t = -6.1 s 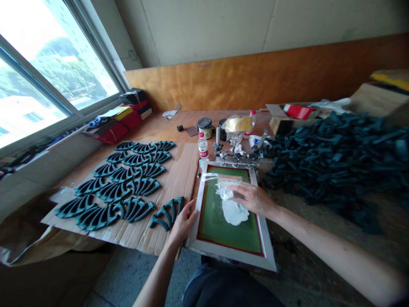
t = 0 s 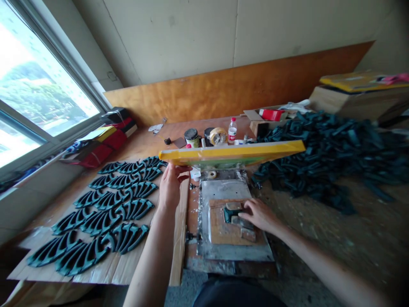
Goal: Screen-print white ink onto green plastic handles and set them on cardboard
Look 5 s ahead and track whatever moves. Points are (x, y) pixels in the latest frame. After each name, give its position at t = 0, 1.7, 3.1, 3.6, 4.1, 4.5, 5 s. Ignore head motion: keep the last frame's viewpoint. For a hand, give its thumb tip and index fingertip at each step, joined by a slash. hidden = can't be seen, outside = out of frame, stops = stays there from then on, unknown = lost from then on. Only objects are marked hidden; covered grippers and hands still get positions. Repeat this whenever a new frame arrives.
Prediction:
yellow-edged screen printing frame: (230, 156) (227, 164) stops
heap of green plastic handles: (326, 155) (326, 155) (321, 152) (321, 153) (328, 161) (333, 164) (328, 170)
right hand: (243, 207)/(247, 206) (369, 187)/(360, 188) (328, 123)/(329, 126) (322, 129)/(320, 131) (321, 131)/(318, 137) (327, 136)/(318, 142) (330, 154)/(320, 154)

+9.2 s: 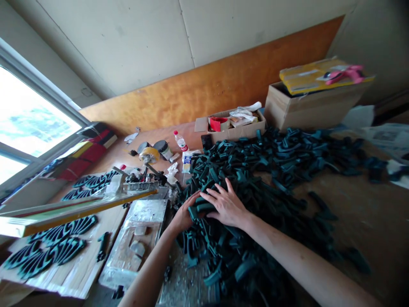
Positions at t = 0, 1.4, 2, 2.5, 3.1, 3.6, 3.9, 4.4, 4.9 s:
yellow-edged screen printing frame: (80, 211) (80, 211) (80, 211) (80, 211) (80, 211) (96, 197) (104, 246) (126, 243) (125, 243)
ink squeegee: (114, 186) (114, 186) (114, 186) (114, 186) (114, 186) (114, 186) (114, 186) (108, 223) (80, 267)
green plastic handle: hidden hidden hidden (194, 205) (127, 244) hidden hidden hidden hidden
heap of green plastic handles: (249, 209) (249, 210) (236, 202) stops
left hand: (202, 214)/(203, 195) (212, 294)/(203, 259) (127, 258)/(118, 243) (94, 243)/(98, 231) (73, 239)/(83, 230) (28, 204)/(49, 211) (61, 239)/(83, 231) (99, 245)/(109, 231) (101, 244)/(111, 232)
right hand: (208, 217)/(200, 194) outside/(231, 293) (187, 228)/(185, 219) (190, 213)/(191, 212) (129, 246)/(125, 243) (119, 253)/(116, 239) (137, 222)/(145, 212) (127, 224)/(128, 220) (117, 255)/(117, 259)

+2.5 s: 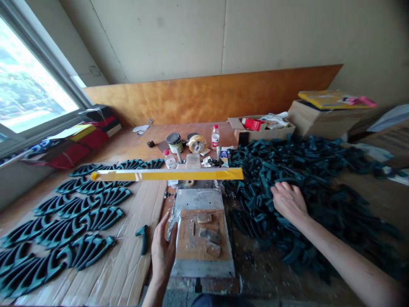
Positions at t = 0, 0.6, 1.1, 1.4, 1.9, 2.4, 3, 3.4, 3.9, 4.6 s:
yellow-edged screen printing frame: (176, 175) (176, 175) (176, 179) (181, 234) (189, 234) (189, 232) (186, 238) (184, 184) (187, 173) (187, 173)
ink squeegee: (192, 162) (192, 162) (192, 162) (192, 162) (186, 205) (188, 248) (177, 206) (185, 167) hidden hidden
green plastic handle: (276, 188) (199, 231) hidden hidden hidden hidden hidden (202, 228) (164, 243) (119, 254)
left hand: (174, 227)/(168, 215) (155, 221)/(155, 213) (121, 170)/(138, 183) (143, 219)/(154, 215) (161, 235)/(162, 221) (162, 234)/(163, 222) (156, 233)/(157, 219) (125, 183)/(145, 185) (162, 237)/(172, 245) (143, 205)/(149, 206)
right hand: (278, 194)/(274, 194) (205, 233)/(197, 230) (191, 242)/(184, 226) (223, 203)/(222, 195) (198, 208)/(197, 204) (202, 240)/(202, 245) (193, 205)/(189, 192) (216, 199)/(222, 199) (199, 242)/(200, 243) (214, 229)/(205, 223)

